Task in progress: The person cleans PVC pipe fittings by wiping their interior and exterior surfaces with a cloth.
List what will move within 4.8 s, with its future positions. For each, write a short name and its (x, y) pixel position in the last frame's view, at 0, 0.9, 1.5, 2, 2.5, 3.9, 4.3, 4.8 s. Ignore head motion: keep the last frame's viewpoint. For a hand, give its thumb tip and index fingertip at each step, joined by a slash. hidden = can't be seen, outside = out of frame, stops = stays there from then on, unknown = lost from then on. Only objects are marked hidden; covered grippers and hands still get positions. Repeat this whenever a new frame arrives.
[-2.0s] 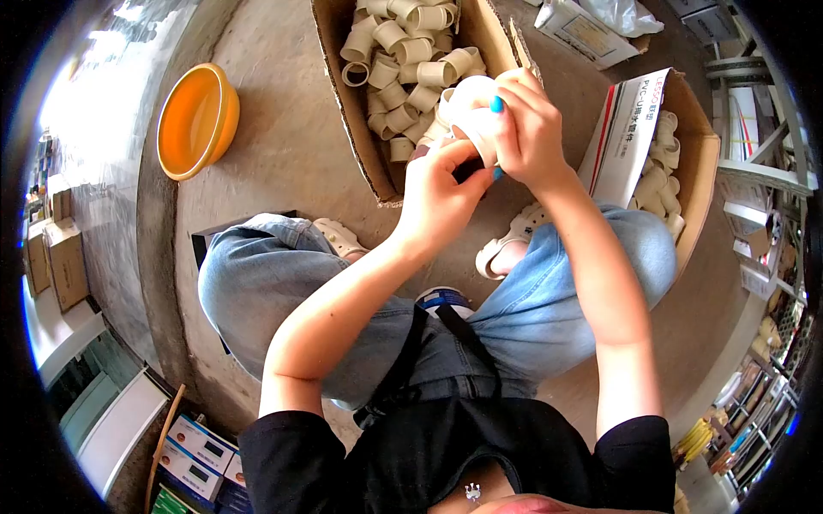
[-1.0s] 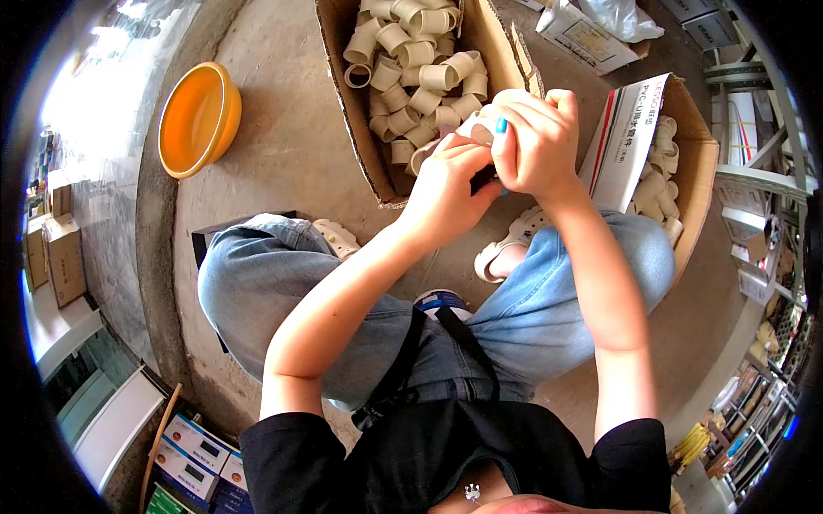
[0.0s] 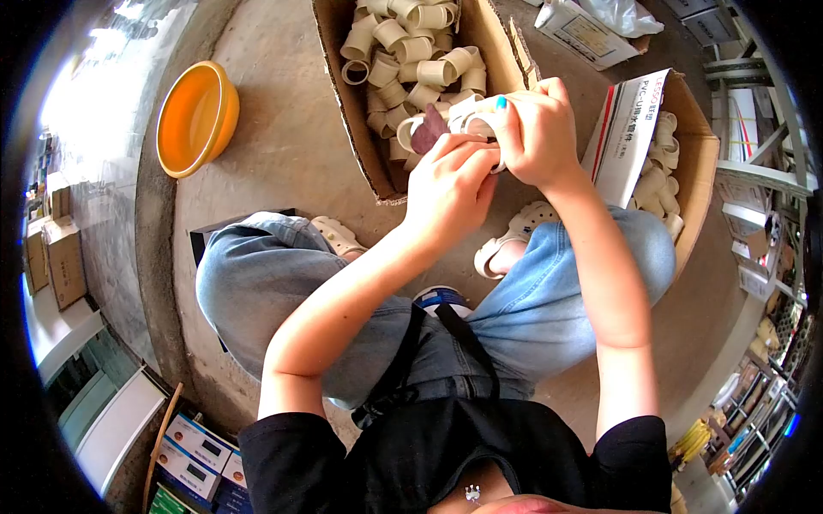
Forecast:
bunch of white PVC pipe fittings: (465, 123) (457, 136) (451, 131) (486, 115) (491, 135) (443, 90) (411, 107) (430, 127)
dark maroon cloth: (431, 131) (491, 162) (416, 177) (430, 144) (438, 159) (456, 170) (507, 174) (461, 120)
left hand: (491, 179)/(499, 155) (484, 192)/(493, 174) (479, 189)/(490, 171) (407, 122)/(419, 94) (426, 138)/(430, 112) (400, 76)/(420, 76) (353, 75)/(371, 65) (392, 79)/(422, 68)
right hand: (494, 108)/(501, 122) (487, 122)/(478, 114) (478, 129)/(486, 133) (553, 91)/(510, 93) (547, 126)/(515, 111) (451, 142)/(445, 129) (522, 117)/(483, 91) (472, 138)/(460, 117)

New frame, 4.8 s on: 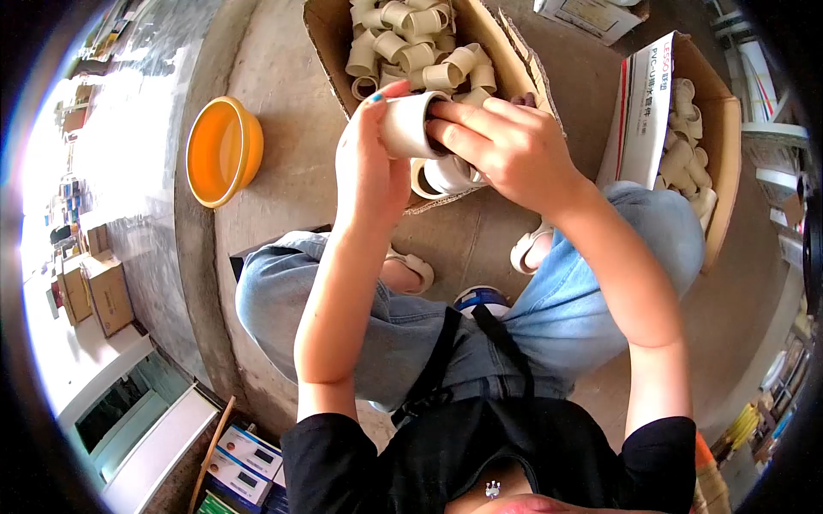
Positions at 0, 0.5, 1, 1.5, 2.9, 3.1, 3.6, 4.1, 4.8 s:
bunch of white PVC pipe fittings: (422, 139) (407, 139) (428, 124) (421, 140) (466, 93) (460, 106) (457, 105) (433, 124) (398, 162)
dark maroon cloth: (444, 128) (452, 180) (486, 187) (455, 156) (529, 148) (522, 157) (529, 139) (535, 94) (520, 184)
left hand: (375, 100)/(403, 83) (362, 108)/(380, 95) (394, 111)/(392, 96) (372, 101)/(389, 92) (462, 152)/(431, 78) (465, 135)/(425, 73) (448, 147)/(411, 82) (420, 110)/(405, 93) (494, 158)/(453, 119)
right hand: (458, 144)/(442, 126) (449, 166)/(421, 140) (452, 171)/(437, 145) (453, 164)/(425, 141) (543, 61)/(516, 64) (535, 65)/(507, 71) (537, 55)/(516, 62) (556, 62)/(542, 33) (459, 96)/(450, 120)

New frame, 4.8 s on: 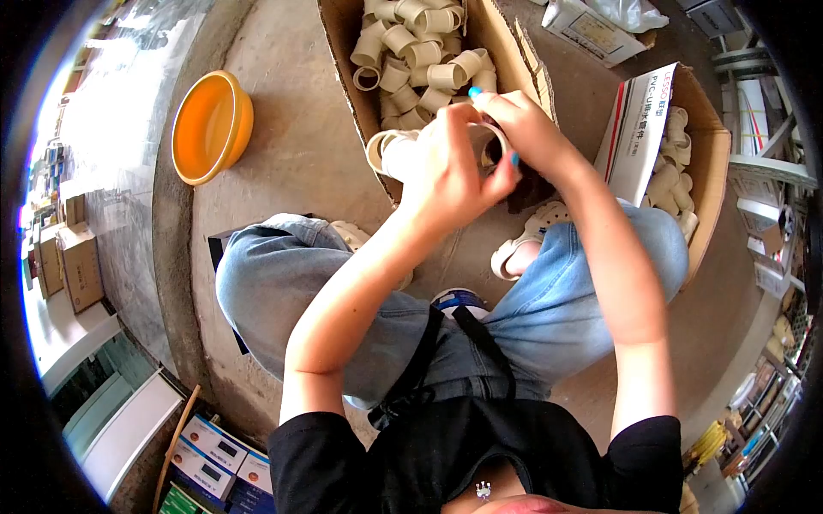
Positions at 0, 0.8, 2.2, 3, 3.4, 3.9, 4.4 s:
bunch of white PVC pipe fittings: (409, 152) (421, 189) (447, 166) (465, 152) (475, 145) (477, 117) (475, 123)
dark maroon cloth: (525, 188) (440, 95) (463, 88) (463, 98) (529, 195) (505, 166) (440, 125)
left hand: (508, 159)/(474, 116) (444, 110)/(438, 94) (454, 142)/(465, 111) (457, 151)/(464, 122) (469, 181)/(492, 156) (474, 161)/(491, 86) (461, 128)/(447, 100)
right hand: (478, 95)/(463, 117) (441, 179)/(440, 114) (455, 148)/(447, 109) (454, 155)/(442, 108) (483, 98)/(469, 122) (502, 78)/(482, 92) (446, 131)/(442, 87)

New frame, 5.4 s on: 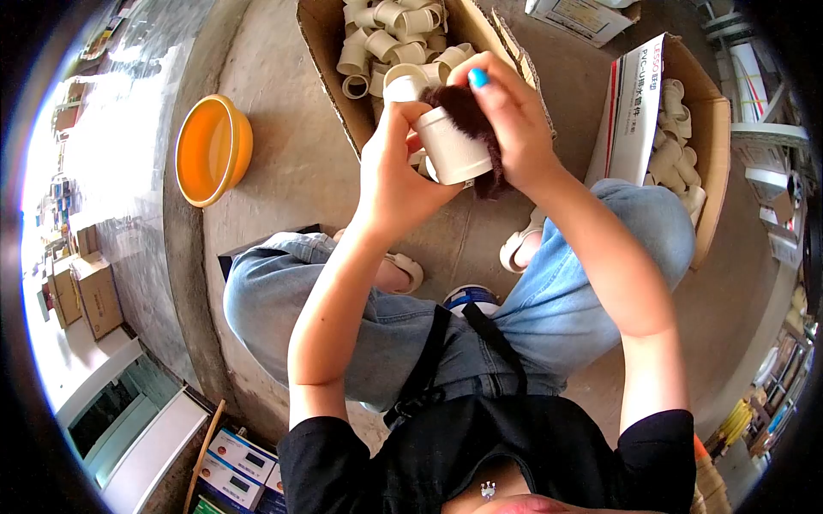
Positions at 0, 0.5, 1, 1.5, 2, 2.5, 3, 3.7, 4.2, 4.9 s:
bunch of white PVC pipe fittings: (442, 134) (433, 112) (448, 121) (456, 138) (466, 130) (469, 153) (464, 128) (463, 136) (462, 141) (454, 141)
dark maroon cloth: (473, 126) (468, 155) (488, 144) (471, 148) (515, 123) (485, 151) (498, 117) (462, 131) (489, 100) (478, 122)
left hand: (460, 168)/(432, 110) (483, 169)/(452, 101) (480, 152)/(458, 107) (450, 148)/(433, 97) (483, 146)/(450, 99) (468, 148)/(450, 91) (464, 130)/(458, 98) (475, 132)/(452, 93) (456, 119)/(441, 81) (463, 122)/(437, 101)
right hand: (476, 78)/(455, 92) (426, 74)/(453, 96) (474, 57)/(467, 83) (451, 63)/(454, 85) (500, 57)/(479, 67) (442, 67)/(457, 75) (500, 71)/(488, 75) (459, 71)/(456, 79) (491, 47)/(474, 67) (489, 61)/(476, 78)

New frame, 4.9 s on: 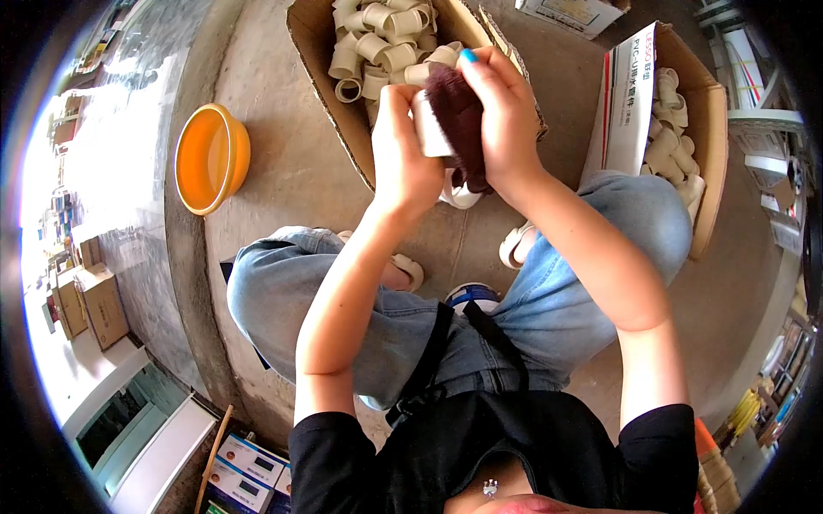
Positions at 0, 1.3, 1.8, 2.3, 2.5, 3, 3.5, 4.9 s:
bunch of white PVC pipe fittings: (440, 139) (451, 145) (474, 195) (449, 155) (459, 194) (447, 139) (465, 188) (458, 174)
dark maroon cloth: (460, 118) (469, 101) (443, 139) (446, 109) (454, 163) (466, 99) (449, 135) (453, 133)
left hand: (447, 120)/(421, 101) (441, 136)/(422, 88) (465, 131)/(432, 89) (449, 133)/(426, 110) (452, 135)/(434, 88) (443, 128)/(437, 94) (440, 128)/(426, 95) (459, 149)/(433, 96)
right hand: (467, 58)/(456, 75) (466, 50)/(456, 64) (426, 76)/(439, 79) (441, 60)/(440, 77) (418, 84)/(432, 88) (466, 50)/(454, 66) (426, 71)/(436, 81) (421, 68)/(436, 62)

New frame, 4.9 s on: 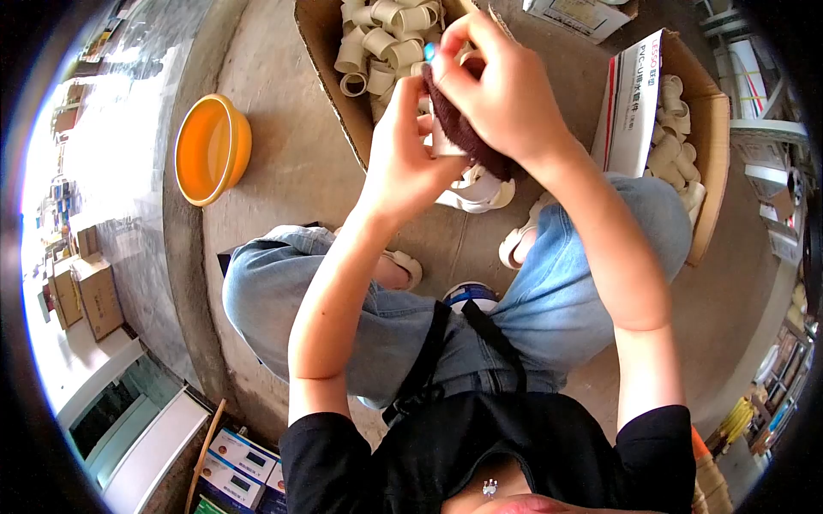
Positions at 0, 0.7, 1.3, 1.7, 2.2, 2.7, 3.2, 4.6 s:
bunch of white PVC pipe fittings: (465, 170) (454, 152) (451, 137) (461, 159) (463, 171) (458, 179) (451, 144) (477, 196)
dark maroon cloth: (463, 128) (470, 110) (473, 111) (465, 116) (465, 115) (446, 124) (476, 103) (456, 126)
left hand: (467, 145)/(443, 90) (458, 122)/(439, 94) (436, 114)/(432, 95) (442, 139)/(429, 89) (471, 136)/(441, 107) (450, 140)/(432, 103) (451, 142)/(438, 90) (464, 140)/(433, 94)
right hand: (434, 61)/(449, 56) (478, 45)/(484, 44) (477, 54)/(464, 66) (446, 49)/(450, 55) (463, 53)/(456, 71) (434, 71)/(443, 77) (482, 52)/(463, 66) (448, 62)/(452, 74)

